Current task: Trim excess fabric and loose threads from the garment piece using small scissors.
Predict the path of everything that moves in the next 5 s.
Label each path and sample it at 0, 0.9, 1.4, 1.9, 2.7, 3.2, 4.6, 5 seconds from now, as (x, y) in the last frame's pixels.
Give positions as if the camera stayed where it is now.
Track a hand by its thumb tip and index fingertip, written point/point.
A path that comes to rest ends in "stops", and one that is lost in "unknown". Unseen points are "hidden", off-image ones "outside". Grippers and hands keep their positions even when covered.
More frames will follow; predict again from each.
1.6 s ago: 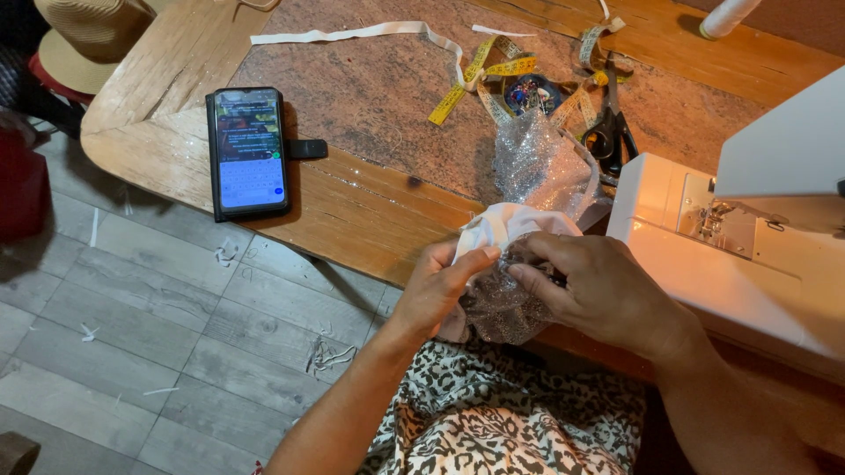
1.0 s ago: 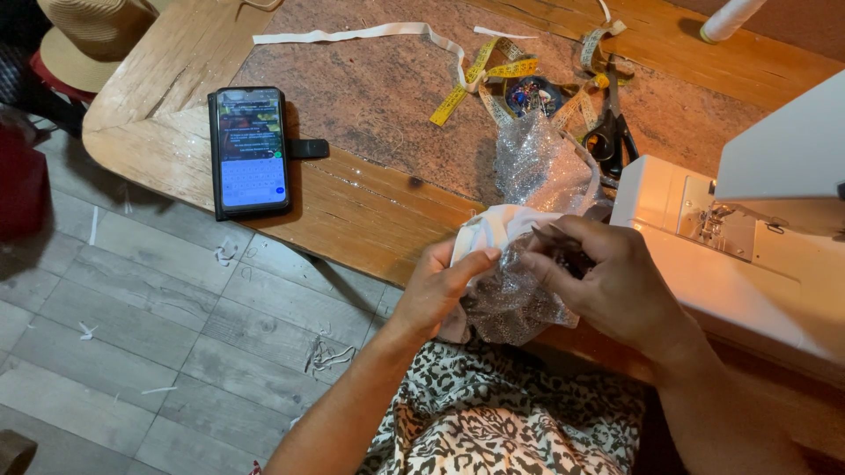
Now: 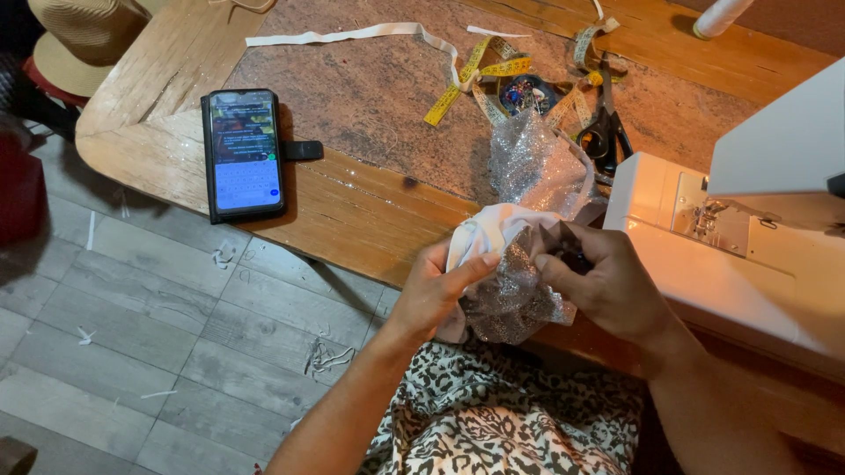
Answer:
small blue-handled thread snips: (560, 248) (558, 280) (559, 261) (559, 260) (562, 283) (557, 277) (555, 299) (552, 289)
left hand: (508, 254)/(491, 269) (501, 267)/(493, 262) (518, 290)/(502, 267) (500, 270)/(490, 267) (517, 280)/(508, 270) (519, 280)/(508, 268) (510, 266)/(494, 262) (510, 272)/(498, 270)
right hand: (531, 254)/(534, 266) (524, 275)/(525, 262) (525, 263)/(525, 270) (514, 270)/(521, 261) (517, 281)/(517, 269) (526, 276)/(524, 273) (519, 285)/(505, 273) (522, 280)/(527, 273)

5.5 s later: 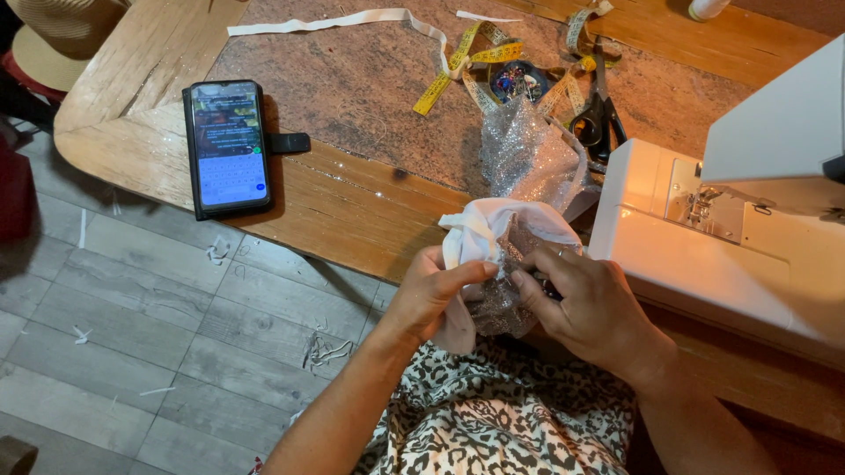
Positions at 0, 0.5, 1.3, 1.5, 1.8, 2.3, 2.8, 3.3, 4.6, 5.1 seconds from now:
small blue-handled thread snips: (544, 282) (544, 283) (555, 280) (553, 276) (554, 271) (564, 272) (551, 272) (555, 254) (534, 266) (535, 268)
left hand: (496, 268)/(490, 261) (498, 271)/(490, 264) (509, 268)/(496, 261) (509, 273)/(499, 267) (509, 274)/(497, 273) (500, 268)/(488, 259) (505, 271)/(492, 276) (505, 256)/(492, 268) (515, 258)/(497, 269) (518, 256)/(502, 265)
right hand: (514, 267)/(519, 267) (517, 271)/(523, 273) (509, 280)/(511, 269) (515, 273)/(520, 266) (520, 264)/(522, 265) (517, 273)/(517, 258) (507, 266)/(517, 259) (521, 259)/(515, 260) (530, 285)/(525, 275) (524, 282)/(526, 262)

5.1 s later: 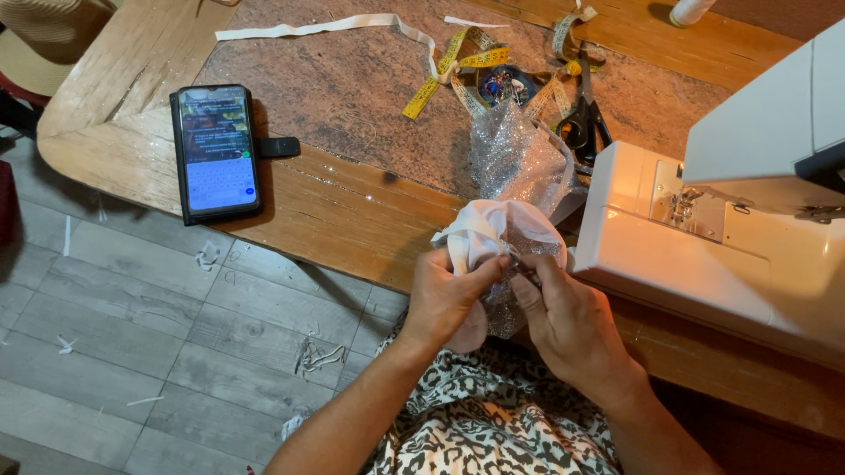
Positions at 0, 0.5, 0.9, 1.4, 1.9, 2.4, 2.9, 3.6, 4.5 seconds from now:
small blue-handled thread snips: (526, 270) (527, 263) (528, 264) (565, 281) (537, 269) (546, 253) (542, 255) (548, 303) (544, 293)
left hand: (508, 259)/(492, 268) (511, 264)/(503, 268) (514, 264)/(508, 268) (511, 265)/(502, 280) (505, 266)/(494, 281) (471, 265)/(449, 237) (504, 263)/(494, 265) (520, 262)/(509, 267) (516, 258)/(506, 267)
right hand: (515, 285)/(516, 265) (527, 266)/(527, 276) (528, 263)/(531, 281) (519, 273)/(527, 258) (521, 256)/(525, 256) (511, 256)/(509, 255) (512, 260)/(507, 260) (546, 266)/(535, 312) (543, 265)/(536, 314)

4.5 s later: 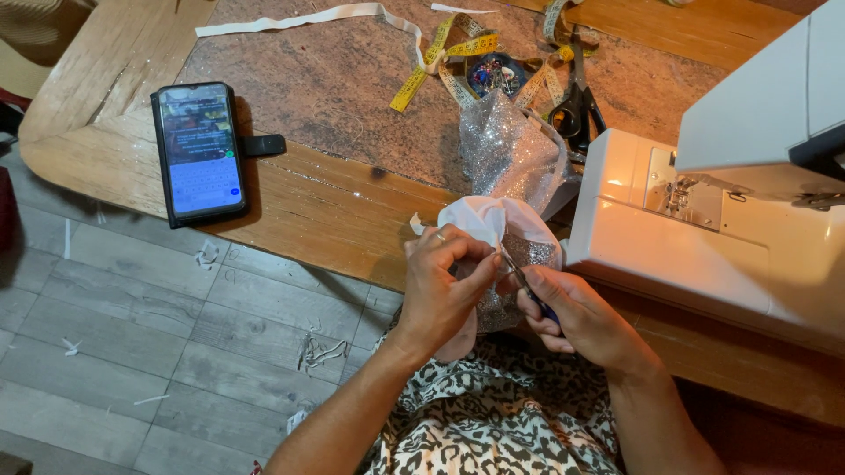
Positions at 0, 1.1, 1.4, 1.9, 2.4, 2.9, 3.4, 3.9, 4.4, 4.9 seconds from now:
small blue-handled thread snips: (532, 290) (521, 269) (520, 270) (539, 264) (529, 261) (526, 291) (535, 302) (536, 301) (521, 268) (520, 268)
right hand: (531, 262)/(525, 311) (524, 263)/(527, 304) (532, 262)/(531, 302) (507, 261)/(514, 260) (500, 258)/(497, 261) (536, 305)/(500, 295) (530, 265)/(517, 313) (530, 272)/(520, 309) stops

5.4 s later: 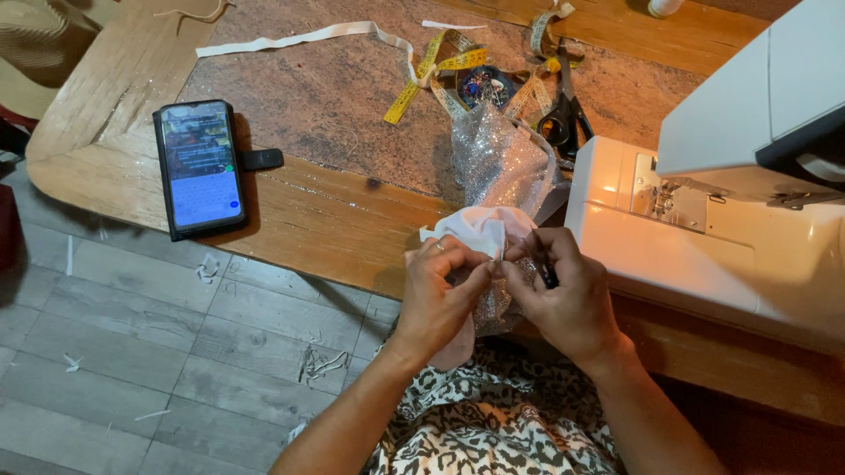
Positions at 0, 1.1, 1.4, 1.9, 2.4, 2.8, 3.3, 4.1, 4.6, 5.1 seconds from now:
sparkly silver and white garment piece: (496, 227) (496, 247) (497, 244) (496, 256) (484, 246) (490, 248) (491, 251) (493, 243) (450, 238) (456, 241)
small blue-handled thread snips: (545, 265) (675, 340) (652, 341) (582, 175) (525, 42) stops
left hand: (497, 268)/(493, 268) (472, 321)/(431, 311) (425, 265)/(419, 252) (435, 316)/(439, 308) (396, 287)/(402, 278) (407, 279)/(409, 269) (410, 282)/(412, 274) (402, 259)/(409, 257) (356, 257)/(368, 252) (470, 132)/(495, 131)
right hand: (506, 261)/(519, 248) (663, 347)/(675, 313) (681, 355)/(677, 346) (518, 29)/(502, 35) (624, 234)/(626, 205) (677, 264)/(701, 210) (686, 214)/(687, 216) (766, 226)/(771, 249) (434, 286)/(432, 270) (469, 191)/(501, 45)

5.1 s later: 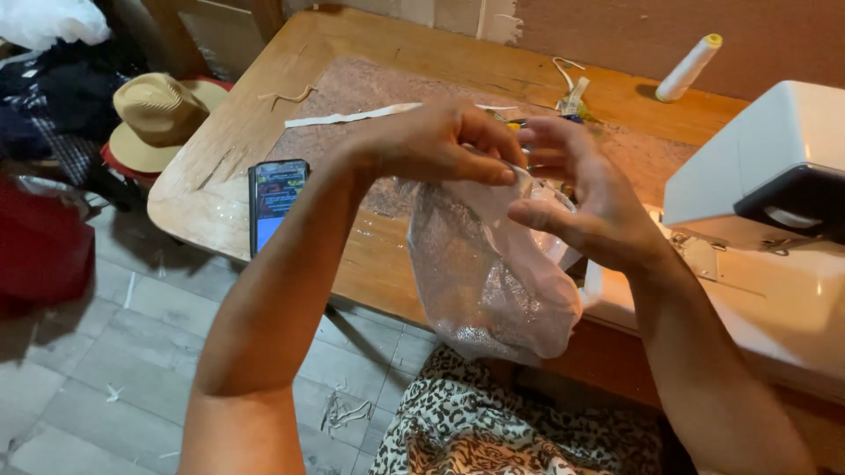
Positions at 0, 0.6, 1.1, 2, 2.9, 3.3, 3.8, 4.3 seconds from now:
sparkly silver and white garment piece: (495, 257) (517, 266) (508, 275) (497, 260) (489, 259) (489, 257) (478, 256) (490, 259)
left hand: (507, 179)/(525, 180) (497, 251)/(493, 230) (483, 322)/(478, 320) (486, 320)/(479, 313) (462, 299)/(458, 292) (458, 298)/(456, 294) (445, 293)/(444, 292) (442, 296)/(446, 295)
right hand: (506, 222)/(529, 124) (505, 299)/(506, 294) (510, 324)/(522, 324) (494, 319)/(484, 261) (480, 296)/(477, 288) (467, 300)/(470, 297) (463, 290)/(466, 288) (465, 279)/(468, 283)

